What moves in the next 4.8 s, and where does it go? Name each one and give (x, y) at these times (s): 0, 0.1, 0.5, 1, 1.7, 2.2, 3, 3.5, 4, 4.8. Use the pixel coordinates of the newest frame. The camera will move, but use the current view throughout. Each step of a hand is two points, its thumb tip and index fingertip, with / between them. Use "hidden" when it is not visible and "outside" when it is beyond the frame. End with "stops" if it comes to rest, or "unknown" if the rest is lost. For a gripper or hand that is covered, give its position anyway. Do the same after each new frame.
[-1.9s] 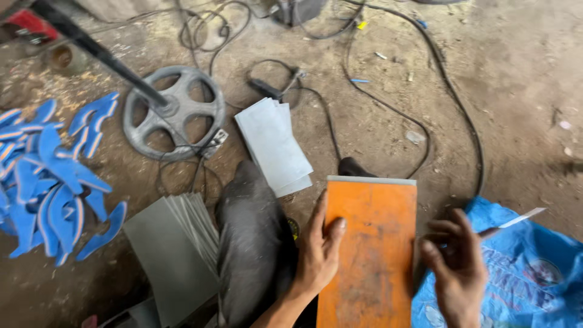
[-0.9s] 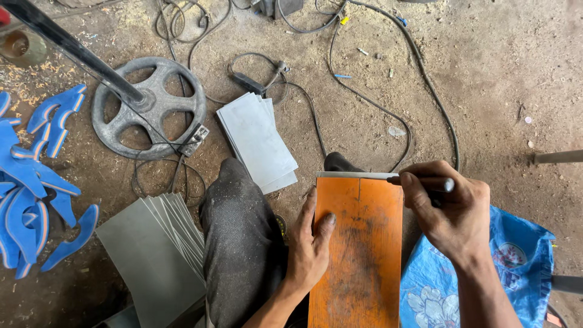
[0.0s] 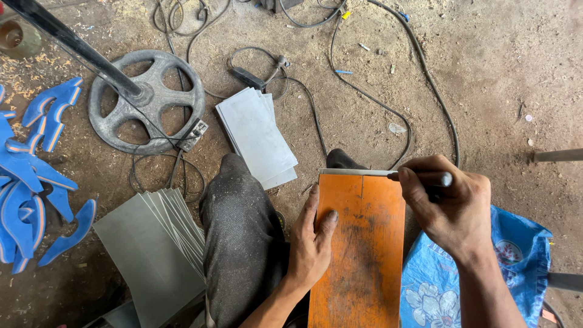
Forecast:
orange rectangular template board: (359, 257) (359, 257) (359, 256) (371, 201) (356, 241) (361, 252) (353, 252) (362, 258) stops
wooden-handled metal scriber: (410, 177) (405, 174) (433, 137) (523, 176) (436, 199) (423, 185) (416, 189) (484, 191) (429, 182) (411, 167)
grey metal sheet with a brown stain: (355, 171) (354, 171) (364, 170) (494, 212) (364, 153) (361, 167) (354, 169) (364, 170) (360, 170) (353, 169)
left hand: (333, 216)/(318, 187) (333, 216)/(317, 186) (335, 212)/(322, 181) (411, 163)/(428, 121) (324, 187)/(300, 163) (337, 210)/(308, 178) (325, 211)/(302, 180) (335, 212)/(311, 181) (340, 212)/(316, 178) (340, 211)/(317, 180)
right hand: (403, 173)/(404, 173) (399, 171)/(401, 171) (414, 139)/(411, 127) (477, 174)/(477, 164) (427, 219)/(426, 200) (398, 210)/(410, 190) (391, 214)/(402, 195) (481, 197)/(480, 182) (413, 175)/(416, 172) (400, 162)/(403, 161)

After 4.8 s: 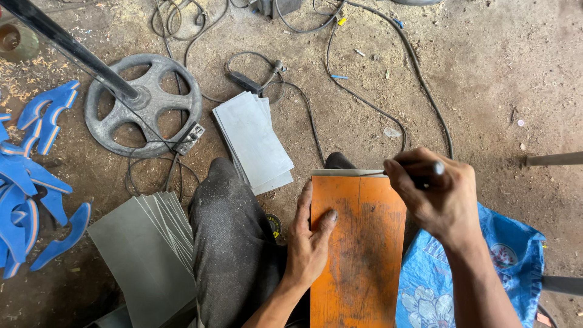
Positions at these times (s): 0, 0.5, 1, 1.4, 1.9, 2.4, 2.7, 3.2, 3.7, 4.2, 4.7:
orange rectangular template board: (356, 259) (332, 239) (314, 216) (297, 252) (297, 255) (303, 253) (304, 253) (303, 254) (327, 240) stops
wooden-handled metal scriber: (401, 170) (440, 151) (414, 209) (410, 235) (411, 228) (413, 226) (413, 224) (412, 222) hidden hidden hidden
grey metal sheet with a brown stain: (346, 172) (399, 147) (330, 162) (297, 189) (296, 192) (300, 191) (301, 192) (302, 192) (328, 181) stops
left hand: (332, 214)/(310, 183) (359, 172)/(366, 131) (271, 174)/(251, 155) (221, 235)/(189, 224) (215, 247)/(195, 233) (221, 246)/(201, 231) (224, 248)/(204, 233) (226, 245)/(205, 231) (239, 232)/(219, 220) stops
right hand: (390, 165)/(393, 164) (420, 154)/(423, 140) (394, 201)/(404, 189) (379, 243)/(401, 223) (390, 246)/(400, 229) (398, 246)/(407, 228) (400, 245)/(409, 228) (402, 250)/(411, 233) (411, 219)/(418, 208) stops

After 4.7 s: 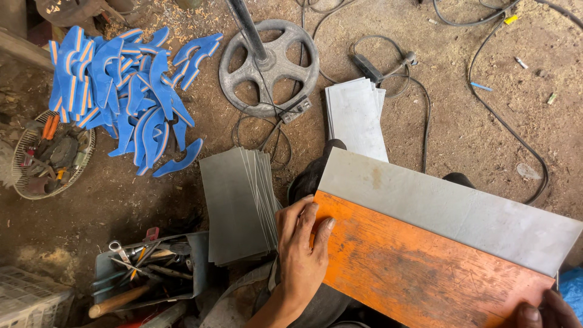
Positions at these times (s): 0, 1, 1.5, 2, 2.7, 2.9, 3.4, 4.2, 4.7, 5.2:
orange rectangular template board: (424, 272) (406, 276) (399, 272) (392, 272) (392, 272) outside (353, 305) stops
wooden-handled metal scriber: hidden (418, 216) (383, 203) (490, 258) outside (549, 230) (529, 215) (504, 196) (505, 197) (483, 182)
grey metal sheet with a brown stain: (442, 208) (446, 200) (449, 204) (419, 200) (417, 204) (410, 224) (408, 133) (232, 204) stops
grey metal sheet: (355, 121) (355, 121) (355, 121) (355, 121) (355, 121) (355, 121) (355, 121) (355, 121) (354, 129) (354, 86)
left hand: (332, 222)/(319, 203) (397, 277)/(364, 222) (395, 272)/(360, 220) (390, 274)/(354, 220) (385, 283)/(376, 230) (388, 323)/(379, 296) (327, 193)/(312, 164) (303, 155)/(294, 151) (349, 142)/(330, 132) (335, 154)/(336, 146)
right hand: (529, 288)/(551, 280) (412, 218)/(414, 211) (365, 202)/(367, 195) (465, 252)/(469, 247) outside (519, 224)/(526, 197) (472, 174)/(483, 161) (486, 195)/(490, 190) (493, 196)/(498, 193) (459, 165)/(463, 143)

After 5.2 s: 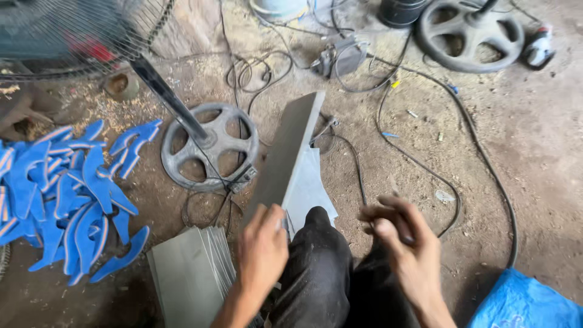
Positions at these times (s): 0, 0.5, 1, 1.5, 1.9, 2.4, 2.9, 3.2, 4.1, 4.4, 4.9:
wooden-handled metal scriber: (401, 232) (427, 308) outside outside (482, 314) (478, 321) (475, 315) (470, 316) (475, 315) (475, 312) (511, 284)
grey metal sheet: (287, 164) (347, 303) (226, 310) (368, 292) (412, 236) (412, 242) (411, 241) (405, 242) (413, 239) (412, 239) (415, 244)
left hand: (283, 227)/(281, 220) (311, 235)/(296, 201) (152, 268)/(150, 258) (375, 269)/(354, 237) (383, 280)/(362, 243) (393, 291)/(363, 249) (390, 287)/(363, 247) (387, 291)/(356, 250) (391, 288)/(365, 247) (391, 286)/(365, 245) (393, 291)/(366, 250)
right hand: (380, 222)/(379, 202) (400, 304)/(387, 279) outside outside (455, 326)/(472, 302) outside/(467, 306) outside/(465, 306) outside/(460, 308) outside/(467, 305) (448, 327)/(468, 304) (488, 267)/(489, 257)

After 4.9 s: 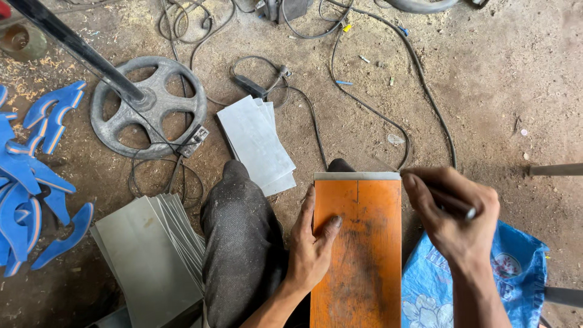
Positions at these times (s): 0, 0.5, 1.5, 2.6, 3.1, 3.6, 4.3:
orange rectangular template board: (357, 259) (358, 260) (337, 237) (348, 262) (346, 259) (352, 254) (355, 257)
wooden-handled metal scriber: (433, 193) (407, 171) (435, 157) (419, 220) (416, 222) (417, 221) (481, 203)
grey metal sheet: (357, 176) (350, 176) (415, 145) (348, 171) (344, 176) (351, 175) (355, 176)
left hand: (337, 220)/(313, 188) (337, 220)/(313, 189) (383, 175)/(395, 143) (314, 210)/(299, 183) (317, 220)/(292, 190) (323, 217)/(299, 189) (327, 217)/(309, 188)
right hand: (414, 181)/(416, 174) (392, 167)/(395, 168) (414, 163)/(419, 144) (394, 217)/(407, 194) (384, 220)/(398, 200) (391, 220)/(403, 201) (460, 181)/(458, 171)

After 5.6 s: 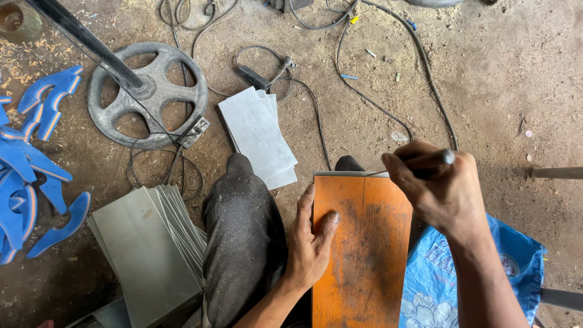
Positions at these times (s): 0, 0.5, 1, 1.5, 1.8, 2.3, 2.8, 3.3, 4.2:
orange rectangular template board: (360, 257) (336, 238) (325, 209) (308, 251) (300, 267) (301, 270) (300, 266) (301, 266) (307, 270)
wooden-handled metal scriber: (414, 164) (438, 172) (433, 231) (422, 242) (412, 263) (418, 260) (419, 257) stops
grey metal sheet: (346, 173) (405, 138) (408, 180) (308, 195) (304, 198) (303, 202) (301, 203) (302, 204) (309, 204)
left hand: (333, 216)/(314, 185) (369, 176)/(379, 134) (254, 201)/(221, 180) (231, 265)/(205, 247) (220, 271)/(196, 245) (222, 268)/(198, 245) (220, 268)/(196, 245) (222, 269)/(198, 248) (233, 265)/(213, 237)
right hand: (388, 162)/(393, 164) (418, 173)/(414, 161) (415, 216)/(413, 204) (402, 239)/(416, 216) (390, 264)/(411, 243) (397, 261)/(408, 244) (400, 259)/(409, 242) (403, 259)/(410, 243) (410, 263)/(414, 247)

